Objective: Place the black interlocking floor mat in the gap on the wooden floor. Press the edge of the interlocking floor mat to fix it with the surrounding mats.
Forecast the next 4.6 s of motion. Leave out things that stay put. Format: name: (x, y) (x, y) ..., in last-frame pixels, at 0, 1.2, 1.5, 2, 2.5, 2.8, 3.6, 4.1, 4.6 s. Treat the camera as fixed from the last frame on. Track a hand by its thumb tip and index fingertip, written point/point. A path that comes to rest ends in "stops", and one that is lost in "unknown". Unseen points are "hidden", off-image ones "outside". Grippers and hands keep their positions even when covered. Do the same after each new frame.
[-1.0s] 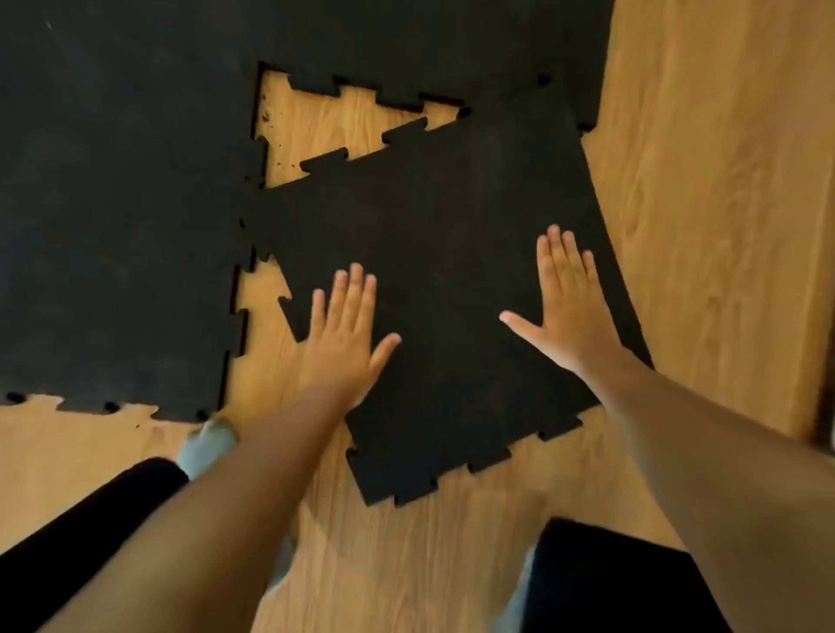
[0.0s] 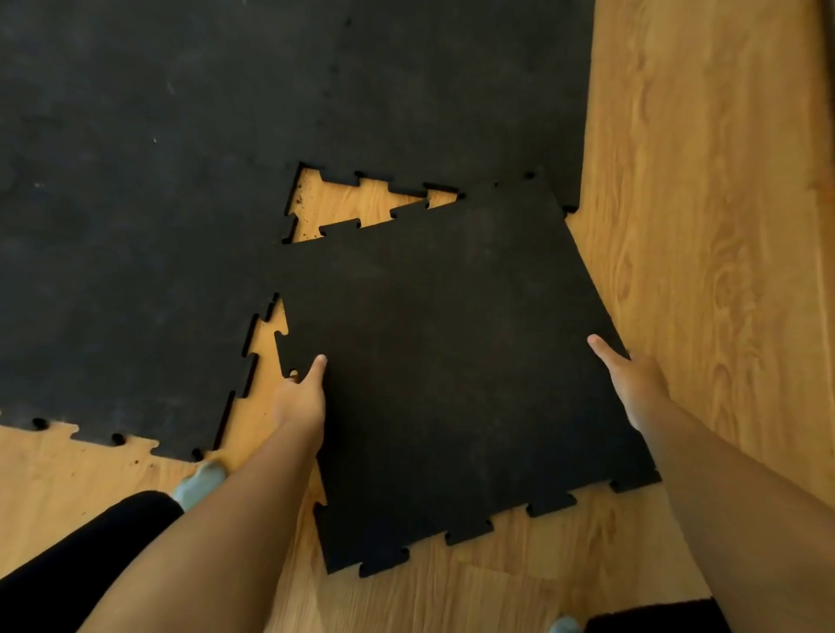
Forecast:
black interlocking floor mat: (457, 363) (410, 333) (413, 338) (421, 333) (423, 316) stops
left hand: (318, 349)/(291, 375) (283, 309)/(265, 314) (285, 309)/(269, 314) (282, 305)/(263, 278) (269, 359)/(220, 346) (271, 356)/(225, 344) (305, 267)/(269, 241) (317, 264)/(288, 237) (338, 183)/(324, 163)
right hand: (592, 334)/(627, 351) (544, 384)/(564, 405) (547, 391)/(567, 413) (543, 392)/(574, 422) (317, 308)/(327, 261) (230, 316)/(237, 254) (276, 216)/(284, 164) (278, 206)/(285, 164) (346, 192)/(351, 148)

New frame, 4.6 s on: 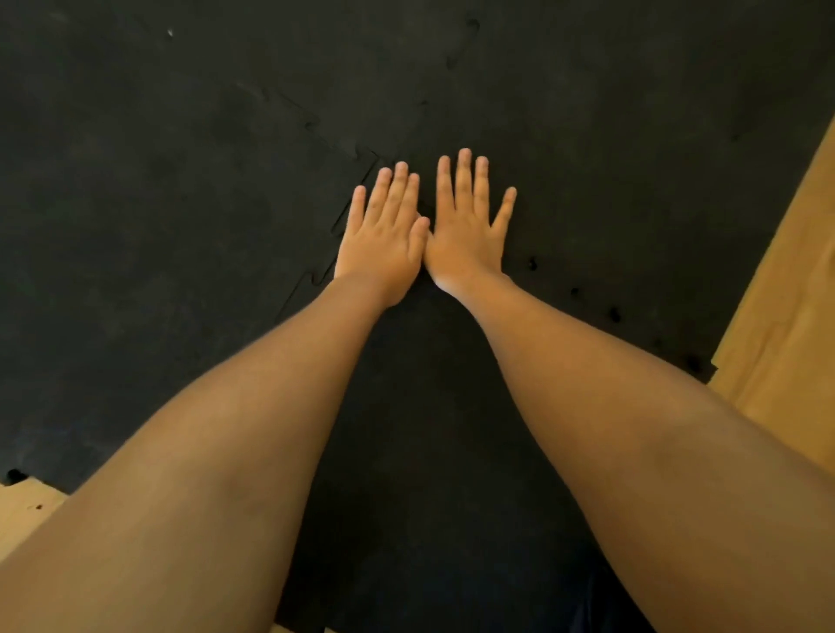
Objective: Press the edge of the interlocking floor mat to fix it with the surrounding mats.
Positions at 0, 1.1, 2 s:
left hand: (419, 219)/(408, 173) (559, 318)/(569, 260) (556, 323)/(568, 267)
right hand: (422, 219)/(451, 160) (621, 318)/(678, 285) (573, 347)/(703, 332)

